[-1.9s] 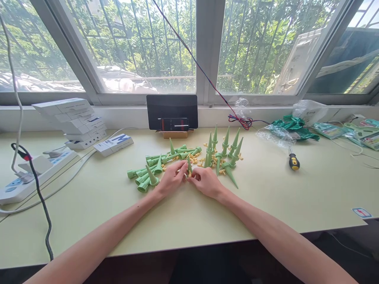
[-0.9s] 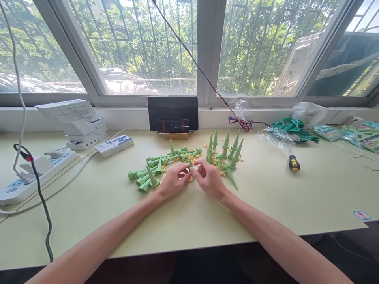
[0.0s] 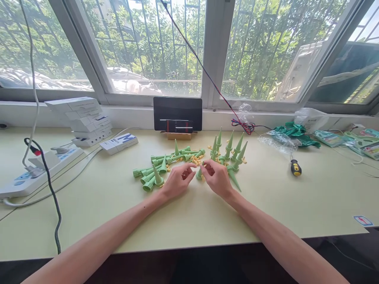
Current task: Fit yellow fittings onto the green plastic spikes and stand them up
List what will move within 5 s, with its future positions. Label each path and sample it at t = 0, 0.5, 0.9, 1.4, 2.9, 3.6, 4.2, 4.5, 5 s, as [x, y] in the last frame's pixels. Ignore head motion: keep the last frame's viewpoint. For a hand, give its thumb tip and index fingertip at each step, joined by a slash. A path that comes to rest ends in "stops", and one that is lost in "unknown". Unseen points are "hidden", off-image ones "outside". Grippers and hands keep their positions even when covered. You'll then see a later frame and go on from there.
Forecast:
green plastic spike: [200, 174] [202, 172] [201, 171] [197, 169] [210, 164] [213, 164] [216, 159] stops
left hand: [196, 172]/[198, 169] [197, 177]/[197, 180] [199, 183]/[201, 187] [199, 184]/[200, 190] [199, 185]/[200, 189] [199, 185]/[200, 190] [199, 185]/[200, 190] [200, 185]/[200, 190] [200, 189]/[200, 194]
right hand: [202, 167]/[202, 169] [202, 165]/[204, 168] [201, 162]/[202, 161] [196, 160]/[202, 168] [212, 144]/[216, 150] [216, 145]/[218, 151] [214, 149]/[217, 151] [215, 146]/[218, 145] [197, 158]/[196, 160]

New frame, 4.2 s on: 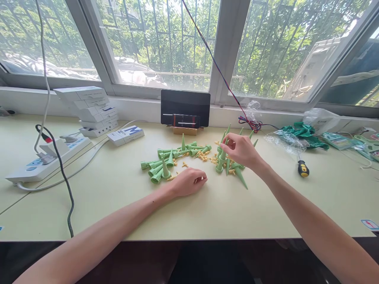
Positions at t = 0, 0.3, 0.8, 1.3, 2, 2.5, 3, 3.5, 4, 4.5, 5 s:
green plastic spike: hidden hidden hidden hidden [193, 160] [197, 170] [197, 165] [196, 165] [193, 161] stops
left hand: [205, 180]/[205, 185] [206, 180]/[206, 185] [206, 184]/[205, 188] [205, 187]/[200, 191] [201, 180]/[194, 187] [197, 163]/[194, 170] [196, 160]/[197, 158] [197, 158]/[199, 165] [195, 155]/[197, 159] [193, 152]/[194, 157] [193, 153]/[194, 157]
right hand: [223, 145]/[225, 147] [223, 142]/[226, 141] [205, 152]/[204, 155] [194, 152]/[193, 154] [198, 161]/[194, 161] [203, 175]/[203, 175] [201, 170]/[201, 170] [198, 166]/[200, 169] [196, 172]/[195, 164] [199, 172]/[196, 169] [198, 171]/[196, 164]

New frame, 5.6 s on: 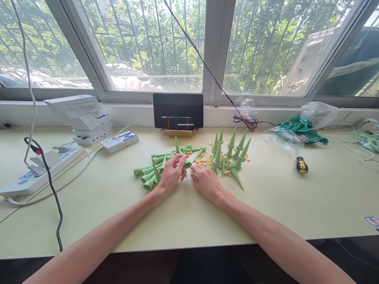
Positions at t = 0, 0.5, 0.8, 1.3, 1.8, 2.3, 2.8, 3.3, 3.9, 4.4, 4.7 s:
green plastic spike: [187, 164] [186, 166] [186, 166] [187, 161] [190, 163] [192, 161] [194, 161] [193, 163] [187, 164] stops
left hand: [187, 157]/[189, 160] [188, 157]/[189, 160] [192, 162]/[189, 162] [188, 159]/[187, 157] [189, 159]/[191, 161] [193, 162]/[194, 169] [193, 162]/[195, 170] [194, 165]/[197, 166] [190, 160]/[190, 166] stops
right hand: [193, 174]/[192, 176] [194, 177]/[190, 170] [194, 178]/[190, 172] [193, 176]/[191, 179] [192, 174]/[188, 166] [193, 174]/[188, 166] [193, 172]/[190, 171] [194, 171]/[191, 171] [194, 168]/[193, 173] stops

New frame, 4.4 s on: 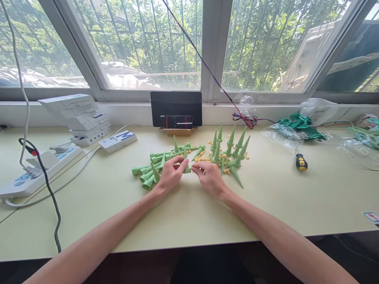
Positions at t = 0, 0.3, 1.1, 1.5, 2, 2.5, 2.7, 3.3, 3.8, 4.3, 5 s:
right hand: [193, 168]/[190, 172] [194, 169]/[191, 172] [196, 163]/[196, 171] [195, 163]/[196, 172] [196, 163]/[195, 170] [197, 162]/[198, 170] [197, 162]/[196, 169] [196, 165]/[197, 171] [196, 164]/[198, 173] [196, 162]/[198, 175] [195, 165]/[199, 174]

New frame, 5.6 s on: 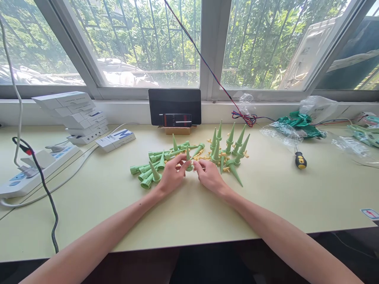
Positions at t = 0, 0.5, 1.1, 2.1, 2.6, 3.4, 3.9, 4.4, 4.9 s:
left hand: [191, 162]/[193, 160] [189, 159]/[189, 158] [190, 161]/[191, 160] [192, 166]/[196, 163] [193, 166]/[197, 162] [190, 161]/[192, 158] [190, 162]/[192, 155] [193, 168]/[194, 154] [195, 170]/[197, 160]
right hand: [194, 162]/[197, 173] [191, 164]/[193, 162] [193, 165]/[195, 167] [196, 162]/[200, 171] [196, 162]/[202, 172] [192, 164]/[196, 174] [193, 164]/[196, 173] [195, 163]/[198, 173] [196, 165]/[201, 176]

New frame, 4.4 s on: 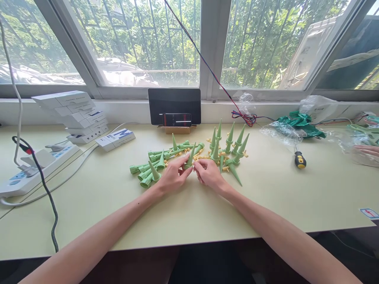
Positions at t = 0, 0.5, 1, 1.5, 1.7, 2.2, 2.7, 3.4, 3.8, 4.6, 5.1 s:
left hand: [192, 168]/[194, 153] [194, 169]/[197, 160] [195, 171]/[195, 158] [195, 171]/[193, 155] [195, 171]/[193, 155] [195, 171]/[195, 158] [196, 171]/[196, 159] [196, 171]/[194, 156] [195, 171]/[195, 156] [193, 168]/[196, 159] [195, 170]/[197, 170]

